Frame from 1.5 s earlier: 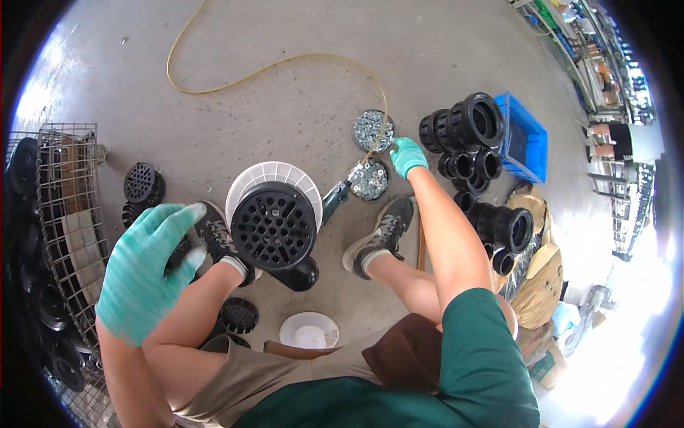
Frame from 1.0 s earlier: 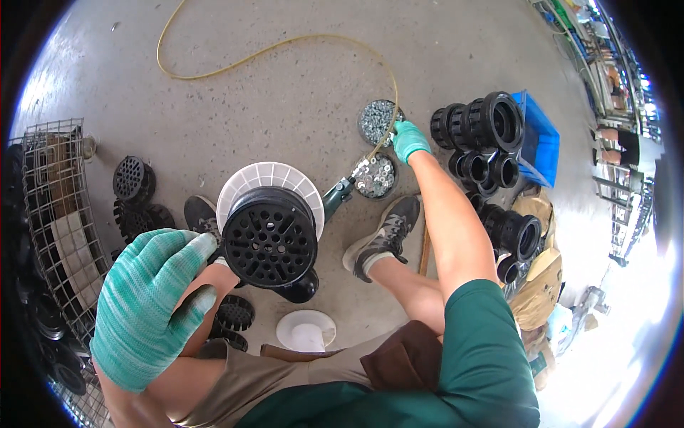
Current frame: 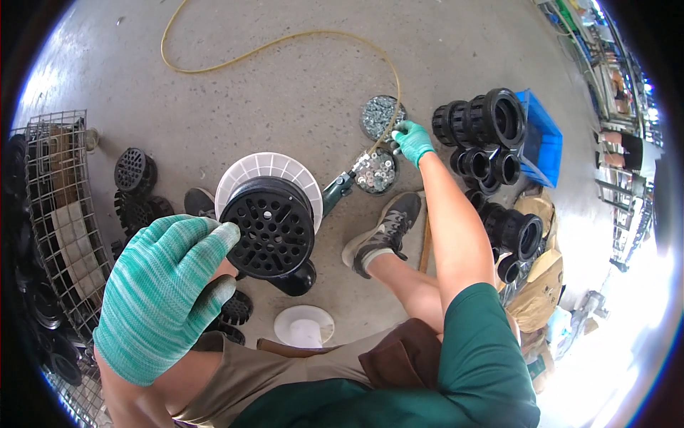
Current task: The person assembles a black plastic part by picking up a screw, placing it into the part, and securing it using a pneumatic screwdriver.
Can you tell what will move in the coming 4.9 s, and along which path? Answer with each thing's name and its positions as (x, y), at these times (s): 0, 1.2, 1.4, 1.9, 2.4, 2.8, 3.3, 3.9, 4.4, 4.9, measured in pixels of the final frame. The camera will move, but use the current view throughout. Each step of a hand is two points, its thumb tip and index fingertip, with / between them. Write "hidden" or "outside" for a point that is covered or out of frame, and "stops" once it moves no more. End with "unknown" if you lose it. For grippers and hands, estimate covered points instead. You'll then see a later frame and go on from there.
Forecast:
small silver screw: hidden (293, 307) (286, 287) (272, 237) (240, 255) (244, 262) (259, 254) (267, 294) (274, 324) hidden
left hand: (230, 284)/(231, 229) (264, 270)/(335, 259) (263, 272)/(305, 246) (257, 245)/(270, 227) (233, 265)/(253, 218) (239, 272)/(265, 239) (265, 260)/(288, 240) (282, 306)/(311, 285) (271, 346)/(290, 288) (255, 353)/(264, 314)
right hand: (394, 134)/(393, 131) (325, 280)/(298, 251) (314, 258)/(286, 221) (309, 220)/(283, 200) (373, 171)/(372, 161) (383, 172)/(385, 163) (409, 161)/(406, 157) (323, 350)/(313, 337) (301, 334)/(289, 316) (289, 349)/(267, 337)

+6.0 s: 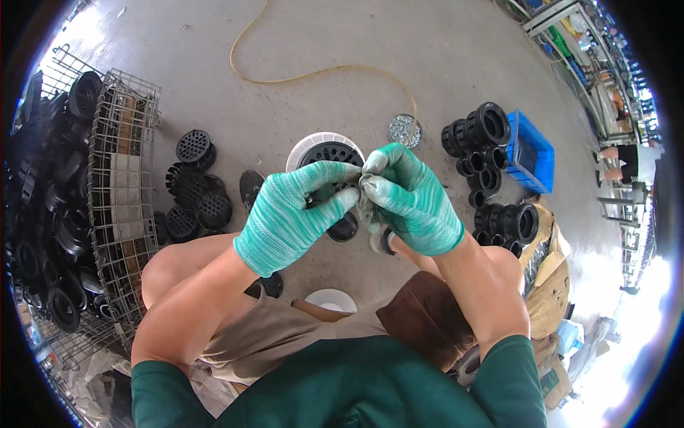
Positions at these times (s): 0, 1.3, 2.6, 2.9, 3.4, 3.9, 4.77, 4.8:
green pneumatic screwdriver: (374, 172) (374, 172) (374, 172) (382, 190) (452, 133) (539, 137) (468, 134) (468, 132)
small silver screw: (359, 184) (276, 106) (285, 115) (278, 116) (323, 144) (363, 185) (344, 181) (343, 181)
silver washer: (363, 181) (276, 106) (285, 115) (278, 116) (323, 144) (363, 185) hidden hidden
left hand: (350, 195)/(352, 173) (285, 126)/(283, 115) (283, 124)/(275, 117) (278, 123)/(269, 115) (318, 153)/(315, 147) (356, 200)/(354, 185) (350, 188)/(348, 175) (351, 188)/(349, 174)
right hand: (374, 184)/(372, 168) (337, 388)/(336, 355) (392, 193)/(395, 199) (362, 196)/(366, 200) (448, 131)/(446, 130) (528, 112)/(527, 85) (446, 114)/(453, 101) (439, 115)/(447, 101)

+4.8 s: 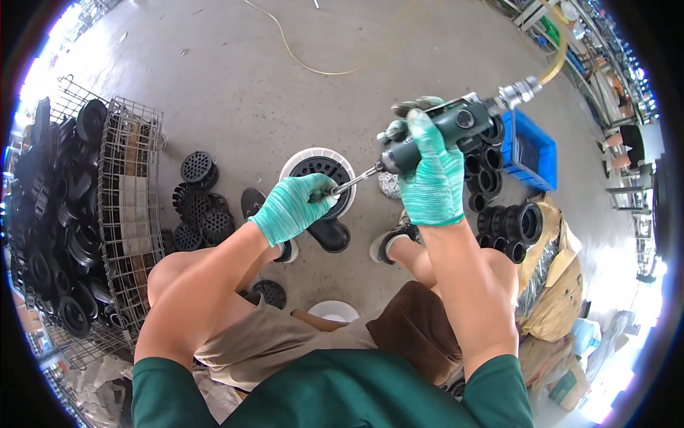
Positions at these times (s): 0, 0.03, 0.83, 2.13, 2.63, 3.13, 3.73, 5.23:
green pneumatic screwdriver: (436, 135) (438, 133) (412, 151) (347, 164) (408, 158) (430, 162) (430, 166) (469, 169)
right hand: (412, 118)/(422, 104) (406, 120)/(416, 105) (366, 158)/(373, 140) (331, 181)/(329, 156) (378, 167)/(383, 140) (408, 157)/(411, 140) (415, 153)/(408, 152) (409, 172)/(424, 138)

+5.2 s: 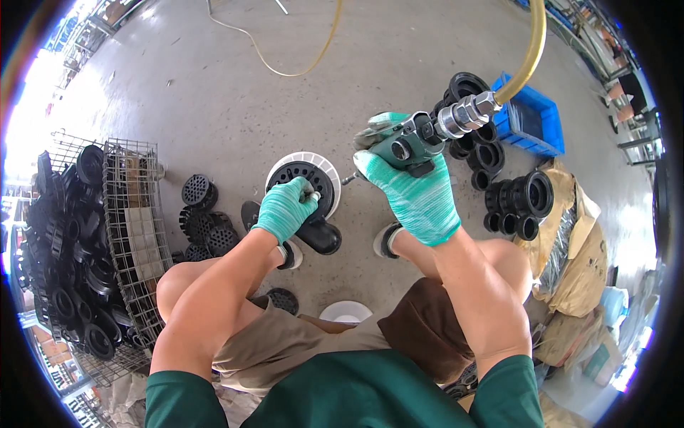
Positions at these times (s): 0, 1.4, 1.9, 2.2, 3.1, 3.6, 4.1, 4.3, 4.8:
green pneumatic screwdriver: (406, 147) (406, 142) (408, 142) (406, 145) (443, 134) (397, 161) (382, 196) (368, 211) (358, 208)
small silver screw: (316, 196) (313, 195) (313, 196) (312, 195) (310, 191) (303, 210) (276, 160) (253, 151) (209, 146)
left hand: (315, 197)/(308, 193) (313, 198)/(306, 194) (313, 198)/(309, 190) (312, 201)/(310, 194) (308, 190)/(317, 183) (305, 188)/(312, 180) (266, 161)/(283, 148) (237, 154)/(253, 144) (200, 143)/(215, 133)
right hand: (366, 162)/(376, 123) (362, 159)/(370, 129) (360, 161)/(369, 127) (363, 160)/(371, 131) (436, 114)/(434, 94) (372, 163)/(373, 142) (370, 196)/(374, 195) (353, 216)/(361, 208) (352, 177)/(363, 160)

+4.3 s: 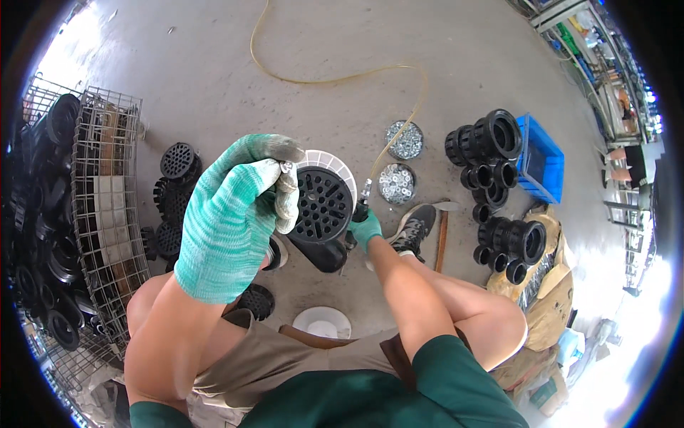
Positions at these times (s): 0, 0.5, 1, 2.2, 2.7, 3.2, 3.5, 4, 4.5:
small silver screw: (286, 167) (224, 150) hidden (266, 180) (267, 170) (283, 181) hidden hidden hidden
left hand: (263, 167)/(287, 155) (211, 144)/(236, 130) (185, 136)/(211, 117) (253, 186)/(272, 159) (259, 166)/(269, 151) (285, 180)/(283, 168) (288, 185)/(289, 171) (293, 182)/(294, 170) (295, 183)/(296, 170)
right hand: (342, 220)/(350, 212) (360, 187)/(372, 169) (315, 237)/(301, 173) (395, 213)/(392, 206) (392, 214)/(395, 210) (383, 202)/(392, 207) (385, 211)/(395, 208) (406, 162)/(409, 161) (399, 222)/(396, 214)

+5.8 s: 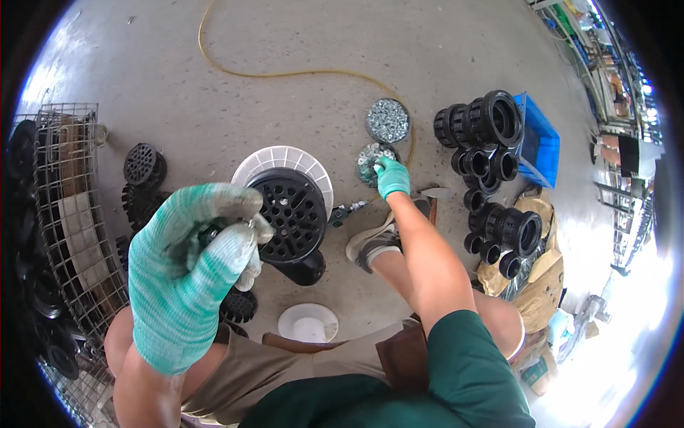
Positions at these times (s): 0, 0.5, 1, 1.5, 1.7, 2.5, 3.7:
green pneumatic screwdriver: (335, 217) (335, 217) hidden hidden hidden hidden (390, 209)
small silver screw: (251, 224) (268, 257) (301, 303) (277, 317) (269, 322) (303, 281) (256, 233)
silver washer: hidden hidden (317, 287) (323, 294) (325, 296) (306, 281) (256, 233)
left hand: (248, 224)/(245, 194) (271, 273)/(265, 239) (306, 316)/(292, 298) (316, 321)/(308, 273) (265, 313)/(292, 268) (295, 290)/(296, 266) (246, 247)/(248, 233)
right hand: (378, 166)/(380, 161) (363, 189)/(357, 181) (327, 304)/(313, 272) (331, 301)/(322, 280) (342, 303)/(328, 281) (324, 283)/(319, 263) (384, 194)/(384, 199)

